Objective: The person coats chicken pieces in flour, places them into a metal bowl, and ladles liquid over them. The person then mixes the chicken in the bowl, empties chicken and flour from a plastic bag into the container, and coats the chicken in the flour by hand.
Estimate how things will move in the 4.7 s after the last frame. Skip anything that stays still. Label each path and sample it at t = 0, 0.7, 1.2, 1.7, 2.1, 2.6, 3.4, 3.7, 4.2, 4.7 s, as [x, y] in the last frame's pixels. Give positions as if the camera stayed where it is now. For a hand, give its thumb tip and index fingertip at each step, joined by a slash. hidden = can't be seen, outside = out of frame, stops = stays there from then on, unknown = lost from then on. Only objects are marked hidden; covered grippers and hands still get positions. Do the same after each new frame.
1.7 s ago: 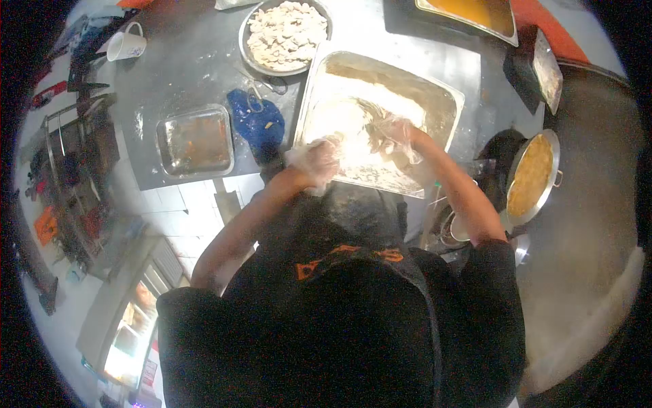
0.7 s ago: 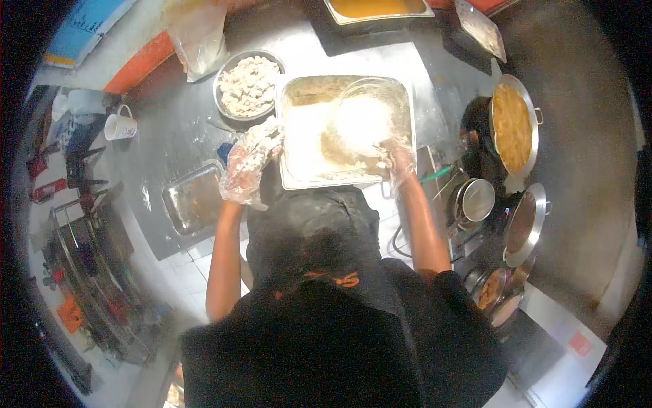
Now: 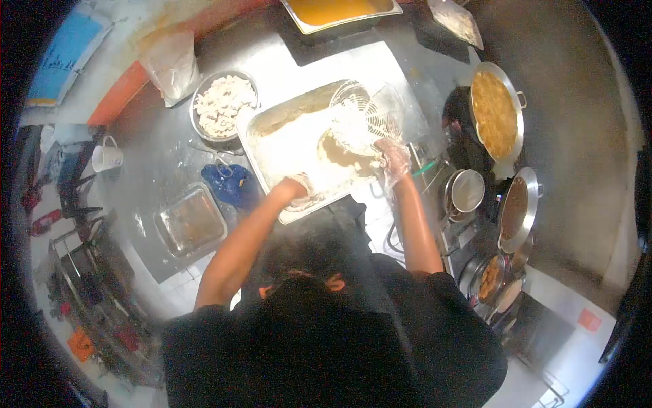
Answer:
wire skimmer strainer: [365, 115] [345, 110] [365, 96] [362, 99] [335, 123] [334, 126] [187, 111] [197, 86] [362, 76] [180, 236]
left hand: [309, 191]/[309, 183] [294, 143]/[291, 138] [329, 143]/[327, 134] [331, 165]/[329, 162] [312, 107]/[315, 108] [287, 126]/[294, 115] [169, 134]/[171, 126] [180, 144]/[176, 135] [179, 152]/[184, 146] [126, 235]/[120, 222]
right hand: [379, 141]/[376, 140] [368, 135]/[368, 136] [390, 117]/[385, 118] [387, 120]/[383, 120] [359, 140]/[352, 143] [359, 145]/[354, 150] [221, 101]/[191, 91] [234, 91]/[207, 73] [385, 112]/[377, 108] [190, 233]/[188, 228]

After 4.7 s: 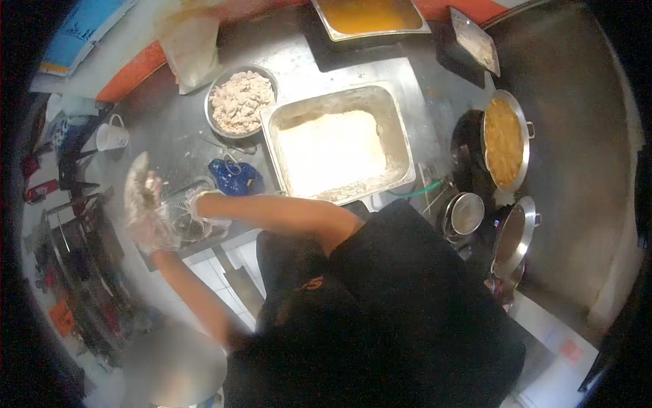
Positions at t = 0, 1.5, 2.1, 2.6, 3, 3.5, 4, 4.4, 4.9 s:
wire skimmer strainer: [185, 212] [190, 229] stops
round metal bowl of chicken pieces: [241, 102] [234, 123] [235, 121] [233, 129] [234, 125] [233, 125] [234, 123] [234, 121] [244, 68]
small dark ladle cup: hidden hidden [362, 31] [372, 32] [374, 4] [369, 7] [367, 18] [352, 20] [351, 11]
left hand: [140, 179]/[135, 162] [215, 137]/[205, 151] [218, 134]/[207, 150] [217, 153]/[204, 156] [216, 142]/[207, 149] [215, 143]/[207, 153] [216, 139]/[202, 152] [216, 140]/[208, 146] [222, 86]/[209, 89]
right hand: [201, 209]/[198, 204] [348, 23]/[348, 18] [362, 10]/[362, 4] [374, 31]/[373, 29] [383, 5]/outside [378, 6]/[369, 7] [364, 3]/[368, 8] [367, 17]/[367, 17] [376, 8]/[373, 11]

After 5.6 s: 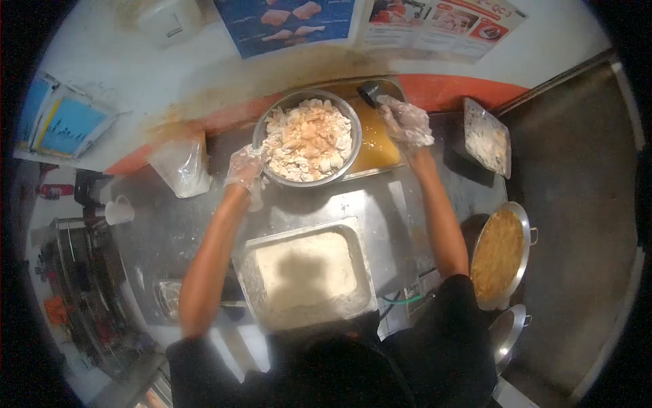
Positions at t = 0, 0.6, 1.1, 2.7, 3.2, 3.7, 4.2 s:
round metal bowl of chicken pieces: [307, 139] [301, 138] [319, 140] [315, 137] [315, 137] [306, 136] [293, 167]
small dark ladle cup: [369, 95] [380, 103] [375, 90] [383, 108] [365, 77] [406, 99] [427, 112]
left hand: [268, 150]/[267, 153] [262, 152]/[261, 152] [281, 151]/[281, 155] [280, 153]/[274, 153] [278, 149]/[274, 151] [276, 160]/[271, 157] [266, 175]/[264, 174]
right hand: [387, 109]/[387, 104] [416, 105]/[410, 106] [388, 107]/[388, 102] [416, 112]/[412, 113] [397, 98]/[395, 84] [425, 101]/[423, 95] [295, 171]/[279, 154]

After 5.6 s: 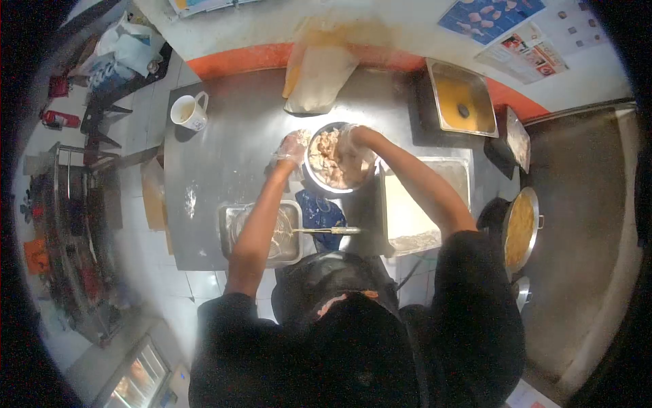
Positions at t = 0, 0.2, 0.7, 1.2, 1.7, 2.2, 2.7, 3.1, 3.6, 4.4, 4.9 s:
left hand: [306, 139]/[307, 135] [306, 149]/[305, 145] [308, 142]/[310, 136] [307, 162]/[303, 150] [307, 157]/[304, 145] [360, 193]/[349, 181] [344, 220]/[347, 211] [340, 191]/[342, 192] [324, 201]/[321, 198] [308, 170]/[303, 163] [304, 173]/[301, 165]
right hand: [345, 155]/[344, 147] [350, 169]/[335, 151] [334, 169]/[338, 161] [335, 173]/[325, 157] [343, 164]/[343, 154] [347, 183]/[339, 163] [327, 165]/[339, 144] [327, 174]/[328, 159] [333, 172]/[334, 154] [335, 166]/[335, 153] [328, 173]/[319, 152]

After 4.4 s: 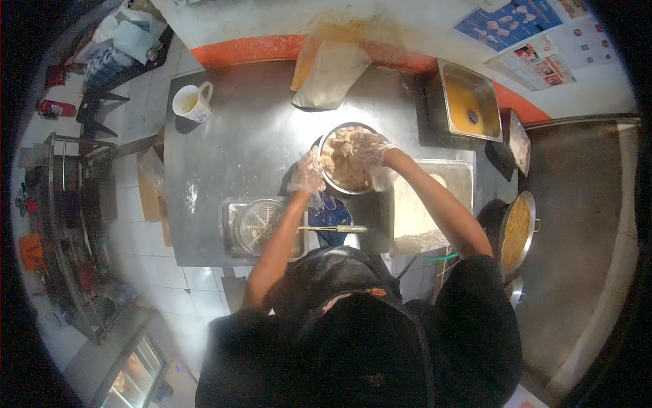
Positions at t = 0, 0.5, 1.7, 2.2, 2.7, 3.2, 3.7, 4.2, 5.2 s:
left hand: [320, 166]/[314, 158] [318, 168]/[314, 159] [316, 163]/[313, 157] [315, 148]/[312, 139] [314, 163]/[308, 154] [318, 164]/[314, 156] [317, 152]/[313, 145] [314, 172]/[310, 161] [317, 153]/[311, 142]
right hand: [356, 160]/[355, 147] [353, 165]/[342, 144] [343, 166]/[341, 140] [361, 158]/[356, 140] [353, 148]/[355, 140] [354, 166]/[350, 145] [355, 155]/[352, 138] [349, 171]/[340, 138] [355, 164]/[347, 140]

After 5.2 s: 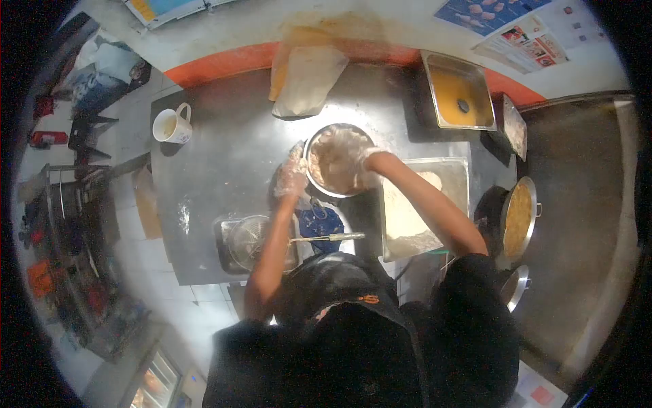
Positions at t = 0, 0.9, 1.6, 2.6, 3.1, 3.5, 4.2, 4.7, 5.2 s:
handful of battered chicken pieces: hidden hidden [333, 146] [435, 141] [429, 179] [423, 207] stops
handful of battered chicken pieces: hidden hidden hidden hidden hidden [336, 149] [358, 145] [419, 185] [410, 211]
left hand: [303, 164]/[296, 152] [312, 181]/[302, 166] [300, 195]/[298, 184] [294, 203]/[290, 190] [310, 189]/[306, 174] [316, 196]/[313, 180] [306, 197]/[304, 188] [301, 196]/[297, 182] [285, 192]/[284, 183]
right hand: [341, 174]/[331, 149] [337, 165]/[327, 148] [351, 162]/[349, 145] [428, 173]/[434, 155] [351, 172]/[350, 148] [341, 164]/[342, 153] [384, 160]/[388, 148] [432, 203]/[432, 198] [322, 191]/[322, 183]

